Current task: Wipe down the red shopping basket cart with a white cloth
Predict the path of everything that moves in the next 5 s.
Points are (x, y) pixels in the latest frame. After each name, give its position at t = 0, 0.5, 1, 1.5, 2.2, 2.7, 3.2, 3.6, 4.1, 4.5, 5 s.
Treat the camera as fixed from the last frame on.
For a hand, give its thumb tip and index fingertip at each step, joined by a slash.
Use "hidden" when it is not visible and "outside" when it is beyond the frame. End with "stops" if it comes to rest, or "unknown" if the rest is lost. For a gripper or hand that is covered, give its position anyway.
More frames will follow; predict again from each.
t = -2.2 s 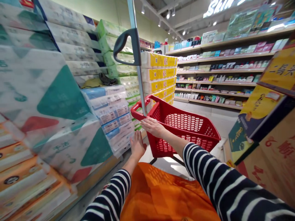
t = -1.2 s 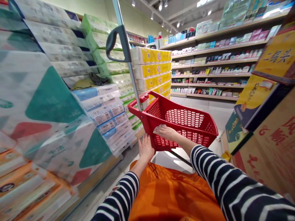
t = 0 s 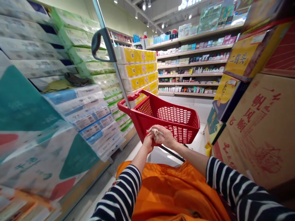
white cloth: (154, 133) (159, 132) (174, 130) (176, 133) (161, 124) (154, 122) (145, 121) (149, 129) (149, 119) (170, 116) (168, 114)
left hand: (157, 132)/(157, 131) (162, 140)/(163, 138) (160, 149)/(160, 141) (167, 151)/(166, 141) (160, 148)/(158, 137) (155, 146)/(153, 135) (150, 143)/(147, 133) (146, 140)/(144, 129) (141, 121)/(142, 110) (138, 122)/(142, 113) (143, 128)/(144, 116)
right hand: (158, 133)/(152, 127) (167, 136)/(160, 133) (180, 136)/(173, 134) (183, 139)/(176, 136) (166, 130)/(159, 127) (160, 129)/(154, 125) (152, 128)/(146, 125) (152, 134)/(147, 132) (156, 125)/(149, 121) (177, 125)/(171, 118) (170, 121)/(166, 115)

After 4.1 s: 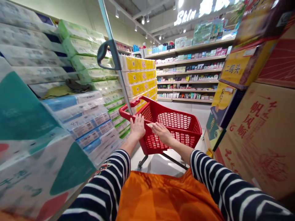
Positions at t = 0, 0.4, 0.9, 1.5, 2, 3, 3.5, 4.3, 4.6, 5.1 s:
red shopping basket cart: (162, 125) (162, 126) (161, 128) (160, 128) (164, 129) (170, 125) (172, 123) (169, 125) (165, 124) (158, 123)
white cloth: (151, 125) (172, 122) (169, 120) (160, 119) (142, 118) (150, 117) (157, 115) (160, 118) (167, 117) (172, 81)
left hand: (143, 127)/(143, 116) (140, 128)/(143, 119) (144, 135)/(146, 122) (130, 130)/(130, 118) (139, 132)/(140, 120) (150, 125)/(150, 120) (155, 130)/(156, 117) (156, 126)/(157, 120) (165, 126)/(167, 119) (155, 128)/(157, 116)
right hand: (158, 132)/(151, 128) (179, 131)/(172, 125) (172, 127)/(167, 121) (163, 126)/(158, 118) (145, 127)/(141, 120) (154, 126)/(149, 119) (162, 124)/(156, 119) (164, 124)/(159, 119) (173, 121)/(167, 118) (178, 92)/(171, 85)

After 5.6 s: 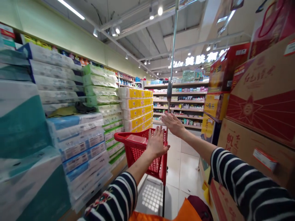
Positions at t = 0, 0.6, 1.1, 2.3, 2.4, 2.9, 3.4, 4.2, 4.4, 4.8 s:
red shopping basket cart: (146, 147) (145, 148) (144, 149) (151, 149) (150, 149) (153, 150) stops
white cloth: (164, 117) (165, 118) (165, 130) (155, 136) (163, 136) (155, 134) (144, 136) (139, 138) (159, 134) (158, 134)
left hand: (168, 145)/(163, 130) (167, 154)/(163, 139) (161, 151)/(156, 137) (146, 145)/(143, 137) (143, 145)/(140, 137) (144, 150)/(145, 139) (138, 151)/(138, 139) (137, 149)/(136, 139) (137, 150)/(136, 139) (152, 153)/(153, 138)
right hand: (166, 124)/(159, 119) (167, 125)/(160, 122) (167, 136)/(161, 133) (158, 142)/(154, 137) (166, 140)/(162, 136) (158, 141)/(153, 135) (145, 141)/(142, 136) (140, 145)/(137, 140) (162, 139)/(158, 135) (162, 142)/(157, 136)

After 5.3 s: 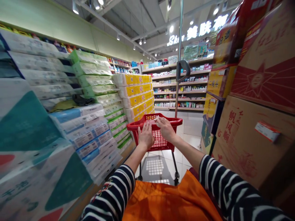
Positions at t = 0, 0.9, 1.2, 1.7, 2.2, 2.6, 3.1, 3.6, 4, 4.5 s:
white cloth: (157, 120) (154, 119) (152, 119) (159, 119) (161, 119) (179, 117) (159, 119) (149, 123) (164, 119) (162, 119)
left hand: (153, 136)/(151, 124) (141, 135)/(139, 125) (142, 136)/(142, 126) (144, 137)/(144, 125) (141, 135)/(140, 125) (141, 135)/(140, 125) (142, 137)/(142, 127) (145, 134)/(143, 125) (146, 133)/(145, 127) (154, 131)/(152, 126)
right hand: (161, 124)/(156, 120) (156, 123)/(152, 119) (156, 127)/(151, 122) (164, 126)/(159, 120) (165, 124)/(159, 119) (181, 120)/(178, 116) (164, 126)/(159, 119) (153, 129)/(147, 124) (168, 124)/(163, 118) (165, 124)/(159, 119)

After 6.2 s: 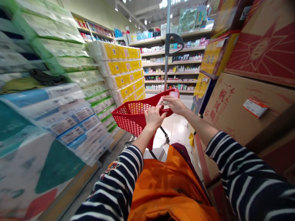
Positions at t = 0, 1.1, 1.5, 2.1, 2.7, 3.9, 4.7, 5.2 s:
red shopping basket cart: (141, 118) (133, 120) (132, 122) (131, 122) (133, 121) (133, 119) (135, 118) (135, 118)
white cloth: (164, 101) (153, 108) (157, 105) (147, 110) (138, 115) (115, 125) (143, 111) (146, 109)
left hand: (164, 112)/(160, 108) (150, 124)/(148, 112) (143, 126)/(141, 115) (144, 127)/(143, 116) (119, 137)/(116, 126) (109, 144)/(103, 133) (115, 141)/(112, 130) (113, 143)/(111, 130)
right hand: (168, 103)/(160, 99) (155, 111)/(152, 109) (157, 108)/(156, 106) (149, 113)/(147, 113) (140, 118)/(138, 116) (116, 130)/(113, 127) (143, 115)/(140, 112) (146, 112)/(145, 113)

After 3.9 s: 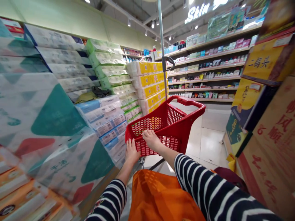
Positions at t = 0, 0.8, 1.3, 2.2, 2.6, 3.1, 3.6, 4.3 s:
red shopping basket cart: (160, 129) (163, 128) (163, 129) (166, 126) (163, 124) (162, 121) stops
white cloth: (145, 133) (171, 122) (175, 120) (146, 143) (152, 137) (151, 133) (161, 130) (169, 133)
left hand: (137, 151)/(133, 139) (144, 149)/(141, 137) (142, 151)/(140, 137) (135, 148)/(137, 138) (144, 140)/(147, 130) (144, 141)/(146, 131) (152, 135)/(153, 125) (157, 135)/(157, 125)
right hand: (146, 139)/(142, 134) (172, 126)/(168, 123) (175, 123)/(174, 124) (150, 150)/(146, 148) (154, 143)/(149, 140) (156, 139)/(151, 137) (164, 136)/(159, 133) (170, 138)/(166, 134)

